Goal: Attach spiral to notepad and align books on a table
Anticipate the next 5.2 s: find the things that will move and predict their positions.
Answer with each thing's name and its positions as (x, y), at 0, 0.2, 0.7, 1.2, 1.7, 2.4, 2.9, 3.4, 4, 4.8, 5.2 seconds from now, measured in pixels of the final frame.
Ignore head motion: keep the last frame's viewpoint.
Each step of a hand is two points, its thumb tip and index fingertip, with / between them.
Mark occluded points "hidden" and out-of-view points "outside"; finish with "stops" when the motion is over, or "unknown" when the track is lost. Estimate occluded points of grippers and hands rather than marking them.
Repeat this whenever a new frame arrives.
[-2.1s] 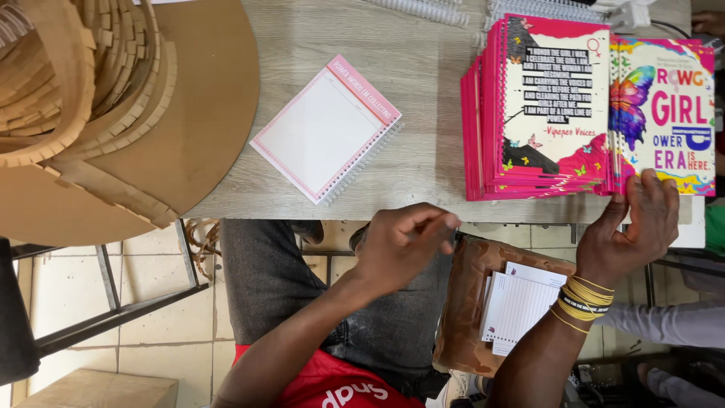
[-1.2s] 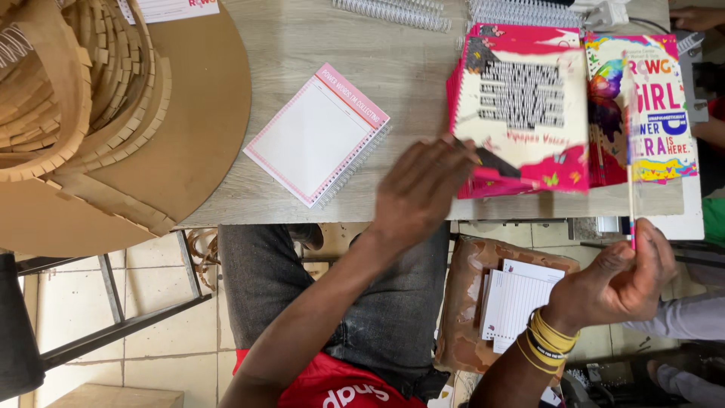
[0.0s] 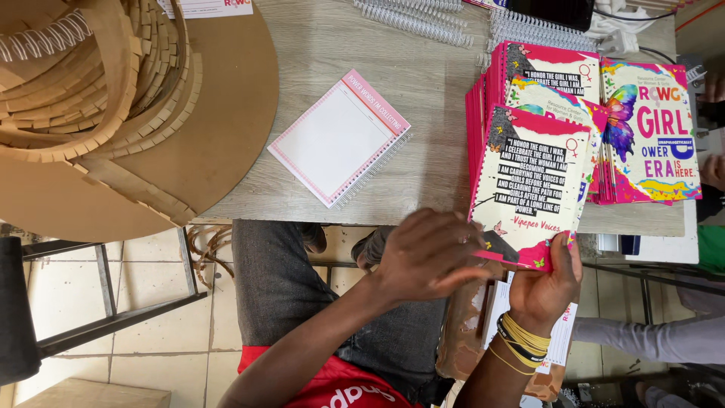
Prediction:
pink-bordered notepad with spiral: (340, 137) (340, 137) (340, 137) (340, 137) (340, 137) (350, 153) (356, 167) (311, 179) stops
colorful butterfly Girl Power cover: (563, 113) (555, 110) (477, 207) (467, 205) (492, 202) (499, 200) (515, 197) hidden hidden hidden hidden
pink cover with quote: (528, 188) (516, 198) (475, 209) (467, 208) (487, 217) (492, 219) (513, 218) (472, 197) (418, 191) (406, 197) (402, 197)
left hand: (490, 268)/(480, 250) (460, 224)/(440, 181) (430, 215)/(429, 193) (423, 213)/(421, 205) (369, 228)/(354, 204) (367, 250)/(361, 232) (365, 238)/(378, 248) (346, 241)/(359, 254) (348, 238)/(355, 251) (351, 239)/(353, 250) (348, 243)/(346, 250)
right hand: (568, 243)/(566, 226) (542, 254)/(547, 231) (495, 231)/(492, 214) (476, 230)/(474, 217) (478, 239)/(494, 217) (480, 238)/(500, 214) (493, 239)/(512, 213) (476, 240)/(483, 219) (438, 223)/(434, 214) (430, 219)/(426, 214) (427, 221)/(432, 200)

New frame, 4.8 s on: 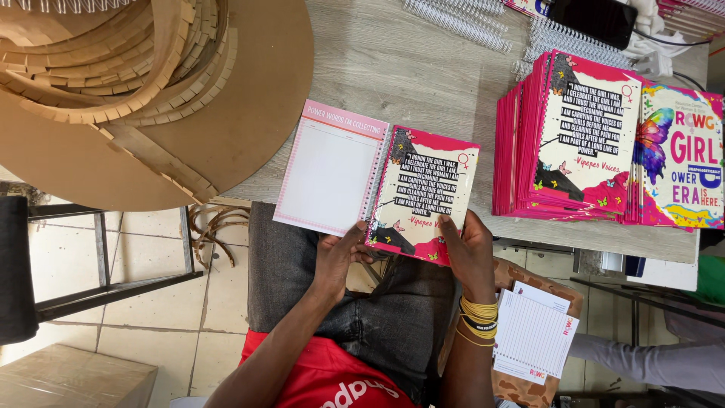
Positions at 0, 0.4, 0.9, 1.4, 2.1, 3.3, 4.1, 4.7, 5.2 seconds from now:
pink-bordered notepad with spiral: (333, 170) (330, 169) (350, 185) (361, 188) (353, 203) (503, 291) (693, 257) (686, 246) (686, 246)
left hand: (367, 232)/(367, 244) (363, 236)/(360, 243) (363, 252)/(365, 225) (390, 258)/(365, 300) (357, 271)/(351, 269) (384, 291)/(387, 267) (381, 286)/(385, 270) (384, 289)/(388, 273) (387, 282)/(394, 266)
right hand: (449, 220)/(444, 214) (447, 222)/(452, 201) (431, 229)/(434, 199) (403, 252)/(395, 233) (378, 255)/(375, 251) (522, 300)/(508, 284) outside/(722, 291) (523, 305)/(548, 307) (501, 320)/(527, 311)

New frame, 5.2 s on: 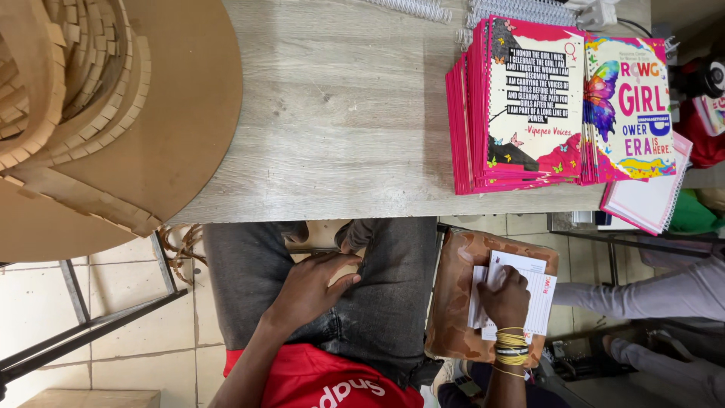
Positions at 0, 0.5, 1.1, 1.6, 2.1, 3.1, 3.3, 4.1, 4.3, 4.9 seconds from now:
stack of punched notepad pages: (521, 300) (517, 284) (350, 235) (331, 242) (350, 153) (318, 152) (313, 175) (333, 184) (322, 185) (340, 183)
left hand: (358, 279)/(363, 262) (386, 308)/(389, 276) (355, 261)/(356, 254) (335, 254)/(338, 234) (348, 171)/(331, 163) (320, 185)/(322, 193) (320, 203)/(330, 180) (295, 192)/(301, 186) (306, 186)/(293, 151) (306, 196)/(304, 182)
right hand: (483, 289)/(506, 276) (576, 317)/(570, 293) (485, 278)/(463, 268) (388, 237)/(377, 222) (395, 182)/(400, 156) (396, 185)/(402, 156) (436, 172)/(402, 152) (417, 190)/(418, 163) (427, 186)/(431, 164) (397, 193)/(397, 177)

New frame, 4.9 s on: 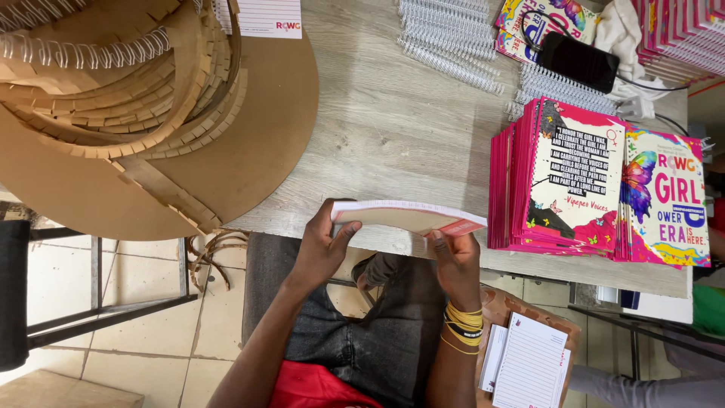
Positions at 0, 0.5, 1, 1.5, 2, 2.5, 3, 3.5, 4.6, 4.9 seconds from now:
stack of punched notepad pages: (408, 219) (410, 219) (386, 217) (381, 216) stops
white wire spiral: hidden hidden hidden (447, 57) (410, 97) (399, 118) (371, 124) (448, 104) (385, 287) (387, 259)
white wire spiral: hidden hidden hidden (444, 64) (405, 98) (378, 142) stops
left hand: (358, 226)/(358, 212) (342, 253)/(347, 252) (336, 256)/(341, 261) (341, 255)/(349, 259) (342, 254)/(351, 257) (342, 255)/(350, 257) (343, 255)/(350, 258) (345, 258)/(351, 262) stops
right hand: (437, 238)/(439, 223) (443, 245)/(447, 228) (424, 231)/(422, 218) (472, 115)/(485, 79) (433, 123)/(438, 116) (441, 127)/(448, 112) (408, 128)/(403, 118) (433, 147)/(432, 132) (355, 270)/(354, 266) (368, 265)/(378, 300)

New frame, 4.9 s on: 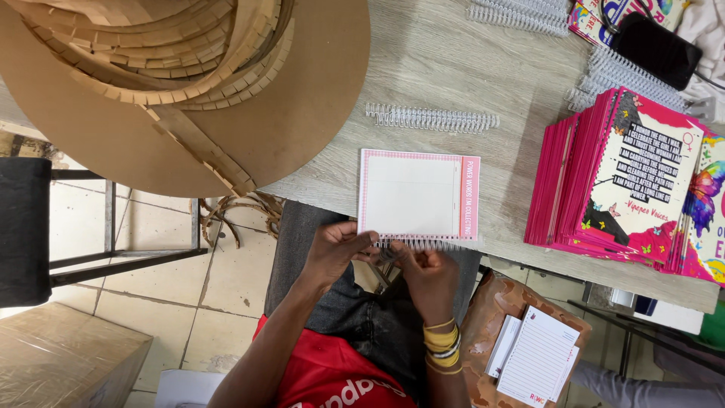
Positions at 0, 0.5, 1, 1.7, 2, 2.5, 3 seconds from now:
white wire spiral: (424, 243) (423, 242) (423, 242) (411, 244) stops
left hand: (380, 240)/(380, 240) (381, 245)/(382, 243) (379, 246)/(382, 244) (367, 237)/(366, 238) (367, 236)/(364, 239) (368, 237)/(365, 238) (367, 241)/(359, 250)
right hand: (400, 245)/(407, 281) (390, 245)/(400, 272) (386, 245)/(384, 258) (424, 243)/(417, 253) (451, 248)/(444, 257) (464, 247)/(439, 269) (453, 243)/(422, 270)

